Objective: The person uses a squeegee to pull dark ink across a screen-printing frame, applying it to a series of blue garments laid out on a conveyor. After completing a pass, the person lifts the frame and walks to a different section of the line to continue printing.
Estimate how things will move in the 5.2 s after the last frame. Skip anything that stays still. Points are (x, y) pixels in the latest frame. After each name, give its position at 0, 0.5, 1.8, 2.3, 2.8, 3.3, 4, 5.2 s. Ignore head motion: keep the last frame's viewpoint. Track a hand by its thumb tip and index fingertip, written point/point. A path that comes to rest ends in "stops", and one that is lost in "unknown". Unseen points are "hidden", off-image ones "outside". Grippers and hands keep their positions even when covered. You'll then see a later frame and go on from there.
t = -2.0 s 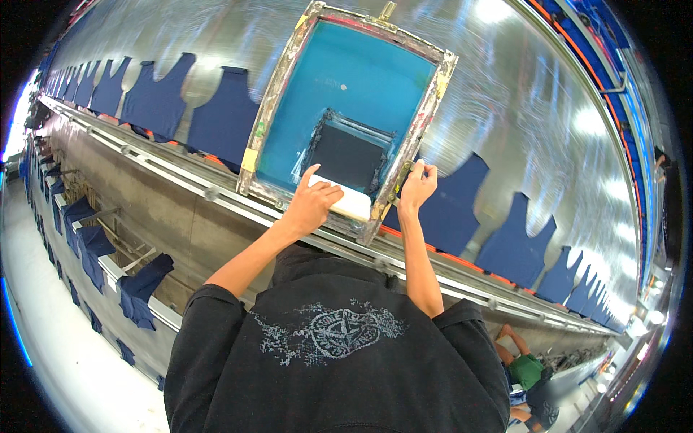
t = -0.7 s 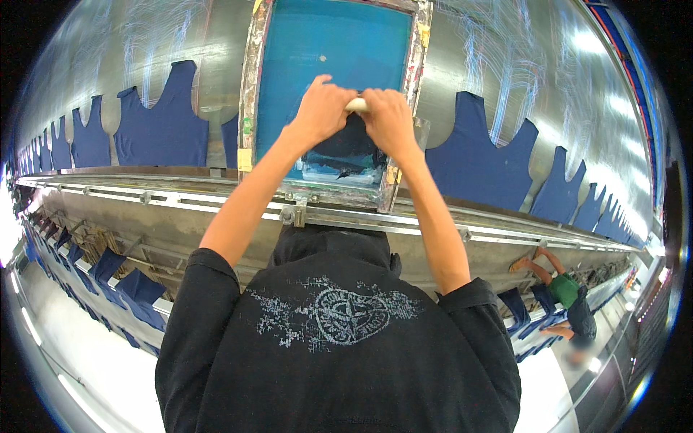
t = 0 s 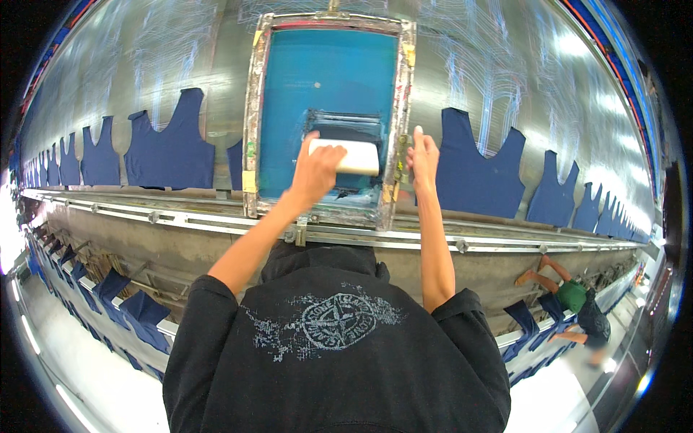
screen-printing frame with blue mesh: (329, 114) (213, 110) (174, 117) (166, 120) (112, 131) (107, 132) (107, 132) (81, 143)
wooden squeegee: (343, 156) (222, 175) (186, 154) (167, 184) (111, 175) (112, 138) (114, 140) (80, 177)
left hand: (331, 164)/(346, 151) (214, 187)/(222, 171) (177, 161)/(181, 153) (161, 193)/(163, 180) (110, 182)/(110, 173) (109, 144)/(110, 140) (110, 147)/(113, 141) (79, 178)/(80, 173)
right hand: (416, 130)/(413, 143) (290, 114)/(288, 128) (189, 157)/(197, 142) (220, 114)/(222, 127) (139, 127)/(141, 135) (105, 132)/(108, 124) (115, 141)/(123, 133) (85, 142)/(89, 141)

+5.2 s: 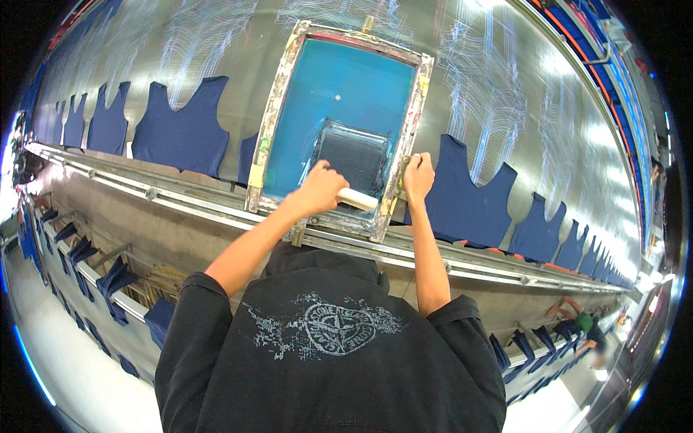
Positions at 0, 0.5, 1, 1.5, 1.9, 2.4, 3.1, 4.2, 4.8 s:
screen-printing frame with blue mesh: (341, 127) (344, 123) (342, 125) (243, 102) (200, 102) (196, 104) (196, 104) (124, 103) (119, 102)
wooden squeegee: (348, 196) (347, 188) (357, 153) (237, 170) (191, 159) (196, 155) (199, 140) (114, 143) (120, 119)
left hand: (335, 196)/(345, 187) (334, 186)/(347, 181) (342, 159)/(356, 150) (228, 178)/(237, 166) (183, 165)/(190, 157) (188, 158)/(194, 150) (187, 144)/(196, 137) (111, 149)/(114, 142) (116, 121)/(119, 120)
right hand: (415, 150)/(418, 153) (359, 192)/(356, 183) (429, 151)/(416, 159) (319, 122)/(316, 132) (261, 112)/(266, 120) (248, 106)/(257, 107) (202, 144)/(214, 127) (153, 103)/(154, 111) (123, 122)/(123, 116)

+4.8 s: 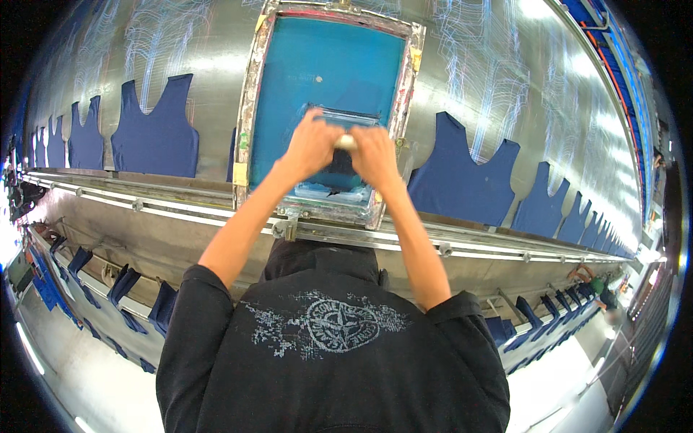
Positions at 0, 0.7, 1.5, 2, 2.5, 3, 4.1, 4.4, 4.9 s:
screen-printing frame with blue mesh: (328, 108) (328, 110) (169, 105) (165, 103) (165, 103) (133, 103) (79, 115) stops
wooden squeegee: (344, 142) (332, 177) (174, 162) (176, 111) (184, 116) (133, 159) (92, 126) (88, 150) (81, 156)
left hand: (330, 142)/(337, 141) (317, 187)/(334, 172) (166, 171)/(173, 157) (171, 117)/(177, 110) (171, 124)/(177, 117) (130, 169)/(133, 154) (90, 129)/(95, 122) (88, 152)/(92, 148) (80, 167)/(79, 154)
right hand: (356, 149)/(353, 139) (421, 132)/(417, 150) (238, 103)/(241, 113) (178, 116)/(175, 105) (211, 110)/(234, 106) (181, 100)/(182, 109) (92, 128)/(90, 124) (86, 153)/(87, 142) (102, 105)/(104, 114)

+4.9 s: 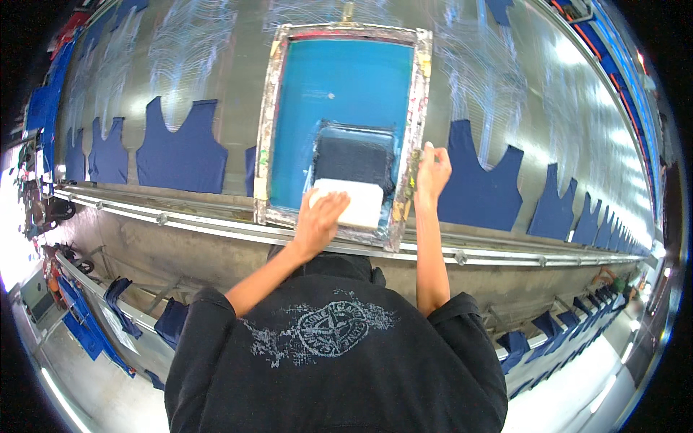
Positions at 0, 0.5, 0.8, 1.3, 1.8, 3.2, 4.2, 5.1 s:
screen-printing frame with blue mesh: (343, 129) (190, 120) (188, 120) (275, 119) (275, 119) (275, 119) (185, 78) (138, 94)
wooden squeegee: (346, 202) (203, 177) (196, 172) (190, 135) (195, 124) (194, 82) (167, 124) (124, 124)
left hand: (330, 218)/(347, 199) (195, 189)/(202, 171) (190, 179)/(195, 170) (185, 139)/(191, 136) (182, 130)/(190, 123) (193, 87)/(197, 85) (157, 134)/(165, 120) (119, 127)/(124, 123)
right hand: (430, 144)/(427, 157) (266, 122)/(266, 132) (252, 119)/(255, 128) (194, 139)/(192, 131) (224, 113)/(242, 112) (194, 79)/(199, 69) (212, 77)/(216, 85) (151, 90)/(156, 93)

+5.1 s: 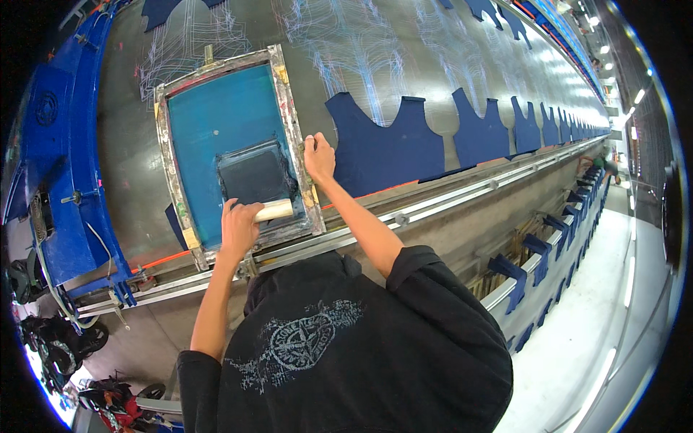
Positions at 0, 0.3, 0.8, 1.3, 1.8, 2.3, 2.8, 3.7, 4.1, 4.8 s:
screen-printing frame with blue mesh: (233, 154) (221, 151) (221, 151) (209, 148) (178, 139) (60, 296) (198, 392) (213, 401) (198, 398) (187, 394)
wooden squeegee: (264, 211) (242, 146) (252, 207) (235, 209) (147, 218) (96, 365) (239, 432) outside outside outside
left hand: (252, 222)/(261, 210) (232, 160)/(236, 152) (240, 214)/(246, 209) (229, 230)/(235, 206) (135, 219)/(147, 214) (90, 376)/(90, 360) outside outside outside/(242, 432) outside/(225, 431)
right hand: (309, 136)/(314, 141) (246, 149)/(247, 130) (260, 214)/(259, 191) (286, 127)/(296, 137) (284, 135)/(290, 154) (126, 351)/(139, 349) (180, 399)/(181, 389) (99, 282)/(101, 269) (107, 274)/(114, 265) unknown

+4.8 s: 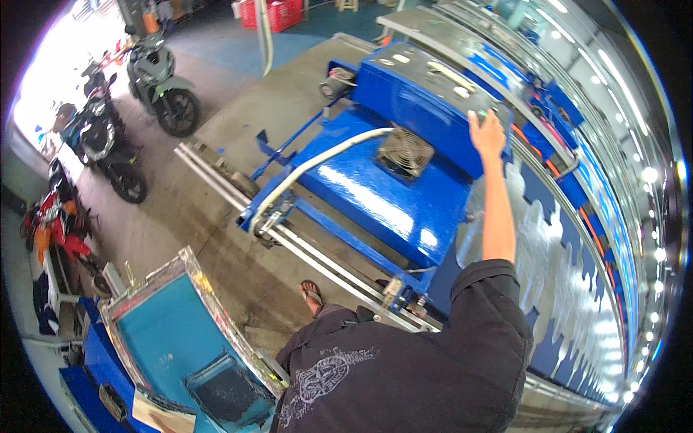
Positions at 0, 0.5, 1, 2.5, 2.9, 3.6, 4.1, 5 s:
screen-printing frame with blue mesh: (189, 346) (184, 365) (184, 356) (319, 253) (372, 318) (380, 305) (434, 213) (494, 160)
wooden squeegee: (165, 412) (160, 431) (159, 418) (269, 312) (309, 358) (300, 338) (356, 237) (439, 143)
left hand: (162, 399)/(166, 401) outside/(153, 432) (146, 419)/(154, 417) (254, 317)/(262, 303) (294, 358)/(304, 347) (287, 338)/(295, 321) (346, 231)/(353, 225) (440, 130)/(434, 132)
right hand: (473, 112)/(489, 114) (493, 116)/(505, 116) (378, 306)/(389, 293) (405, 257)/(400, 274) (443, 331)/(437, 344) (443, 341)/(437, 354) (489, 274)/(483, 286) (520, 216)/(509, 226)

